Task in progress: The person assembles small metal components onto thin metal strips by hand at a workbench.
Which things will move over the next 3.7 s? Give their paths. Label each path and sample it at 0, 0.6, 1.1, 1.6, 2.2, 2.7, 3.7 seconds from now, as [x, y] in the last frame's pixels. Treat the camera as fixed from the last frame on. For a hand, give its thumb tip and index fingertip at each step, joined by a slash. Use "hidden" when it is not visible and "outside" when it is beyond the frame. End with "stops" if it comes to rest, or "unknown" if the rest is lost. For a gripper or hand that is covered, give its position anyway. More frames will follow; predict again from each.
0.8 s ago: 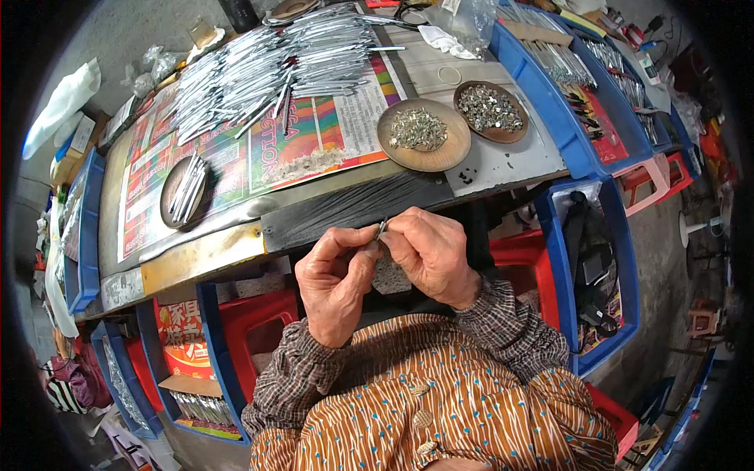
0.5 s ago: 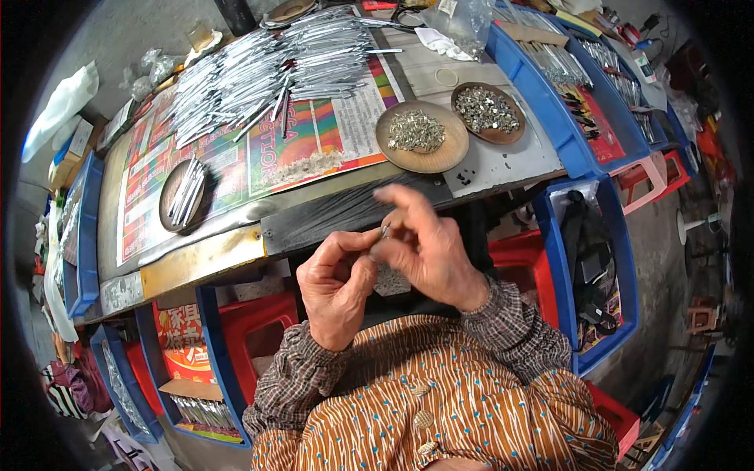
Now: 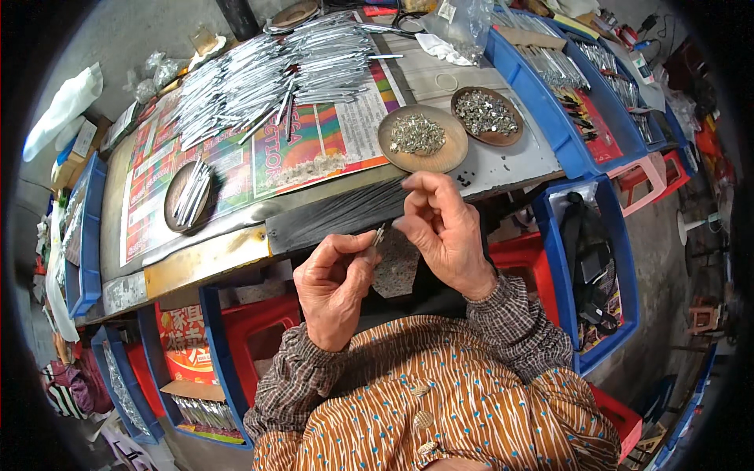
thin metal strip with small fitting: [377, 238] [380, 227] [310, 232] [376, 196] [383, 228] [383, 233] [208, 184]
left hand: [367, 252]/[370, 239] [374, 246]/[376, 235] [299, 247]/[308, 234] [362, 216]/[371, 203] [370, 246]/[374, 232] [374, 255]/[375, 241] [199, 196]/[200, 186]
right hand: [388, 226]/[405, 192] [377, 230]/[391, 229] [405, 208]/[419, 208] [399, 211]/[411, 205] [382, 238]/[396, 226] [381, 236]/[394, 235] [400, 212]/[411, 209]

